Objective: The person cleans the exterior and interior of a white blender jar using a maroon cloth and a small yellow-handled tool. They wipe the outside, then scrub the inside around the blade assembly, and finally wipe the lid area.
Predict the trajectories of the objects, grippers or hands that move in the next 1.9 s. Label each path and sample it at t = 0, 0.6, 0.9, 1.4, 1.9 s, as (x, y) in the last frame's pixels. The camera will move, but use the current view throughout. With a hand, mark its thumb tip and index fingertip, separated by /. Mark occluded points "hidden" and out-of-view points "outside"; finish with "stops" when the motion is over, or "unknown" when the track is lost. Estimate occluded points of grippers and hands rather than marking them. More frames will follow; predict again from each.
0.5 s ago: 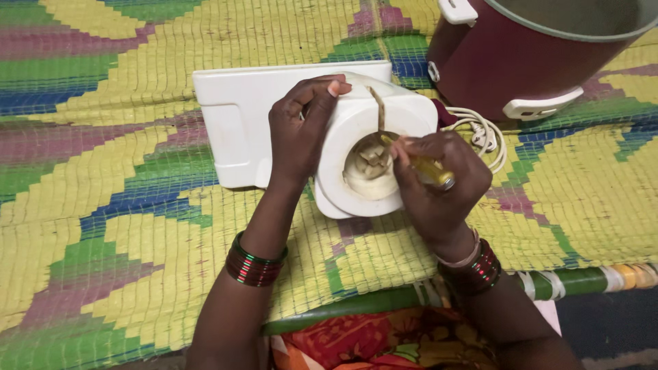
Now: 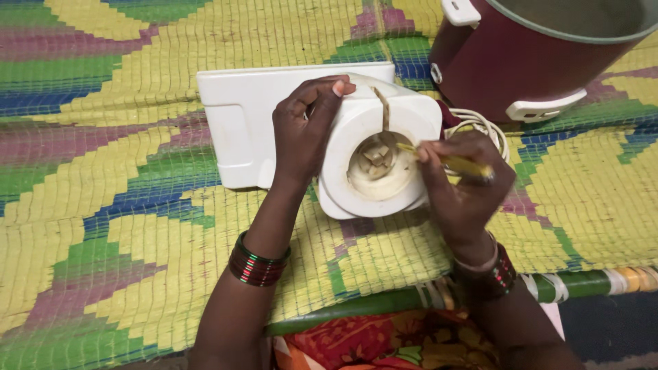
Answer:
small yellow-handled screwdriver: (450, 162) (408, 179) (435, 167) (420, 168) (424, 176)
right hand: (418, 147)/(430, 146) (388, 164)/(409, 166) (409, 147)/(423, 154) (397, 156)/(421, 160) (399, 164)/(420, 165)

